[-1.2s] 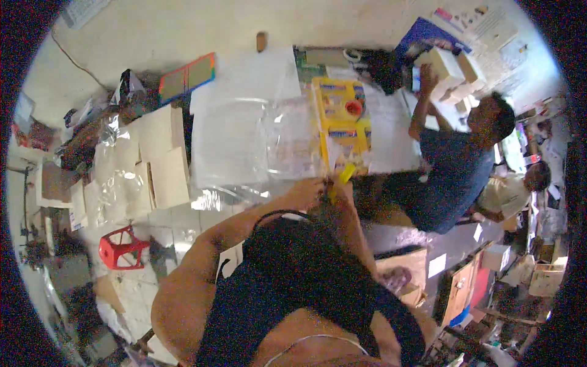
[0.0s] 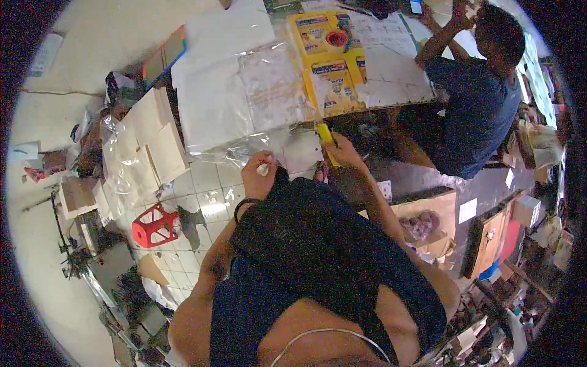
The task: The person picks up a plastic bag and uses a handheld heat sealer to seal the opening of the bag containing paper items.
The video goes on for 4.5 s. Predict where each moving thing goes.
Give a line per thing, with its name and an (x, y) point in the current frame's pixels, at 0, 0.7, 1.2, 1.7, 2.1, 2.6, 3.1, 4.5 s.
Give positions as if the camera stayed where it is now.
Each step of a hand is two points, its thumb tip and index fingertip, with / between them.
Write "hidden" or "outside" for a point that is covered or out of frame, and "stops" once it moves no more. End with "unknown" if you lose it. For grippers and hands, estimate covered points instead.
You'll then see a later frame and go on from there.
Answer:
yellow utility knife: (327, 141) (307, 122) (310, 151) (292, 137) (305, 140) (311, 141) (305, 141) (316, 109)
clear plastic bag: (246, 106) (237, 104) (238, 106) (235, 110) (235, 110) (239, 107) (233, 112) (238, 111)
left hand: (274, 159)/(270, 156) (247, 147)/(242, 145) (263, 151)/(256, 148) (275, 150)/(265, 150) (267, 138)/(255, 138) (254, 129)/(246, 133) (272, 149)/(266, 147) (261, 139)/(258, 135)
right hand: (322, 141)/(324, 136) (303, 117)/(301, 116) (307, 152)/(307, 152) (276, 140)/(281, 143) (290, 144)/(293, 145) (299, 147)/(304, 147) (299, 138)/(303, 142) (297, 107)/(303, 102)

